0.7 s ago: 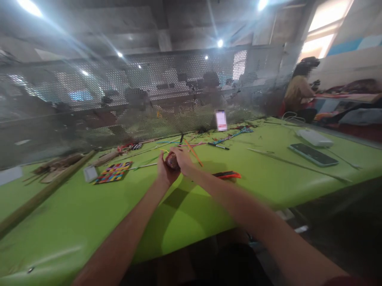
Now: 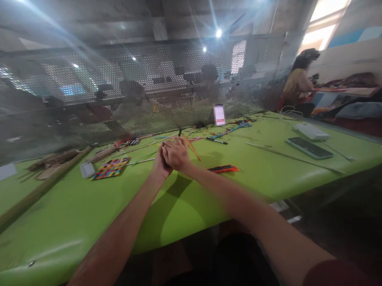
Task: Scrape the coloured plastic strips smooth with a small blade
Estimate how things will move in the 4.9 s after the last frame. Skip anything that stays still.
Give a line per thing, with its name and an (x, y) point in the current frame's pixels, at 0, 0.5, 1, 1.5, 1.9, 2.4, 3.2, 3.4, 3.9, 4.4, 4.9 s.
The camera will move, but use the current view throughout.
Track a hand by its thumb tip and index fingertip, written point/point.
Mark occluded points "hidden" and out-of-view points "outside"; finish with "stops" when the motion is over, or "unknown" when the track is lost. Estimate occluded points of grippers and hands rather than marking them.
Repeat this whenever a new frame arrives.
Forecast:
left hand: (165, 145)/(172, 141) (168, 149)/(172, 146) (150, 142)/(156, 146) (143, 143)/(151, 146) (151, 144)/(159, 145) (151, 146)/(157, 148) (157, 146)/(158, 148) (158, 146)/(160, 147) (155, 141)/(162, 141) (162, 145)/(160, 144) (166, 142)/(175, 140)
right hand: (163, 148)/(162, 147) (163, 149)/(164, 154) (170, 147)/(170, 150) (159, 160)/(160, 161) (158, 159)/(164, 160) (156, 162)/(165, 161) (158, 154)/(164, 156) (159, 154)/(164, 153) (163, 151)/(159, 153) (170, 148)/(164, 142) (162, 146)/(160, 140)

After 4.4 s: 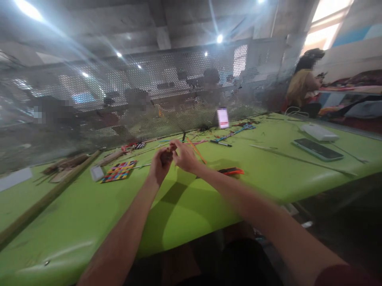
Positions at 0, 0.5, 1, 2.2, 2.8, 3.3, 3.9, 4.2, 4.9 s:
left hand: (167, 148)/(165, 147) (171, 145)/(180, 143) (169, 146)/(176, 144) (169, 147)/(169, 152) (173, 152)/(172, 153) unknown
right hand: (175, 151)/(169, 145) (167, 149)/(166, 143) (159, 157)/(162, 162) (162, 157)/(167, 159) (164, 158)/(168, 160) (164, 159)/(167, 161) (169, 162)/(170, 163) (168, 160)/(171, 163) (165, 163)/(168, 163)

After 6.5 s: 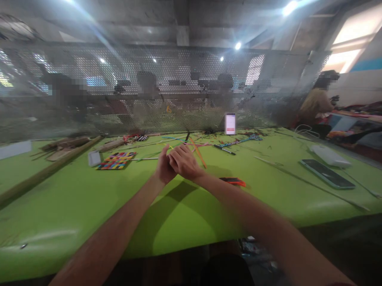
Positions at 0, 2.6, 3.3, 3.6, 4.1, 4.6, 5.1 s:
left hand: (171, 146)/(177, 150) (172, 149)/(175, 152) (175, 143)/(189, 142) (176, 144)/(187, 145) (176, 146)/(190, 148) (173, 143)/(187, 143) (177, 147)/(175, 152)

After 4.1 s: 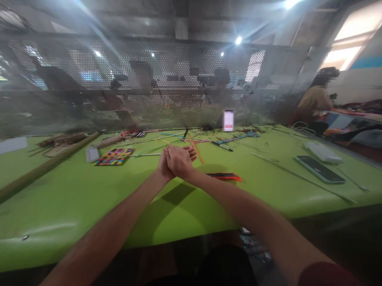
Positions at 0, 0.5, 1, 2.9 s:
left hand: (174, 142)/(187, 144) (170, 139)/(185, 139) (175, 143)/(172, 148) (175, 144)/(184, 140)

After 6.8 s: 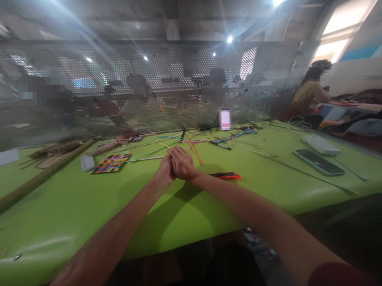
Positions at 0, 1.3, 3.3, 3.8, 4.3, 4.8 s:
left hand: (177, 152)/(180, 151) (166, 139)/(177, 145) unknown
right hand: (171, 156)/(165, 153) (154, 158)/(160, 159) (165, 153)/(168, 155) (166, 152)/(169, 156) (171, 146)/(171, 149) (169, 151)/(168, 152)

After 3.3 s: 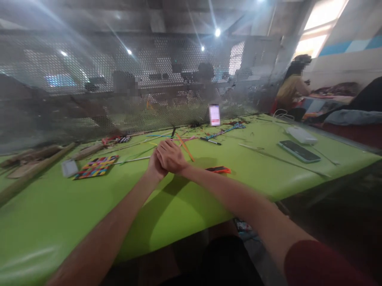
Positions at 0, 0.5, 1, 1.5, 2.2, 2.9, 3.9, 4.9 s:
right hand: (153, 151)/(157, 153) (154, 150)/(157, 153) (159, 143)/(159, 146) (158, 149)/(157, 150) (170, 136)/(163, 137) (149, 152)/(153, 157) (149, 155)/(154, 157) (152, 154)/(154, 153)

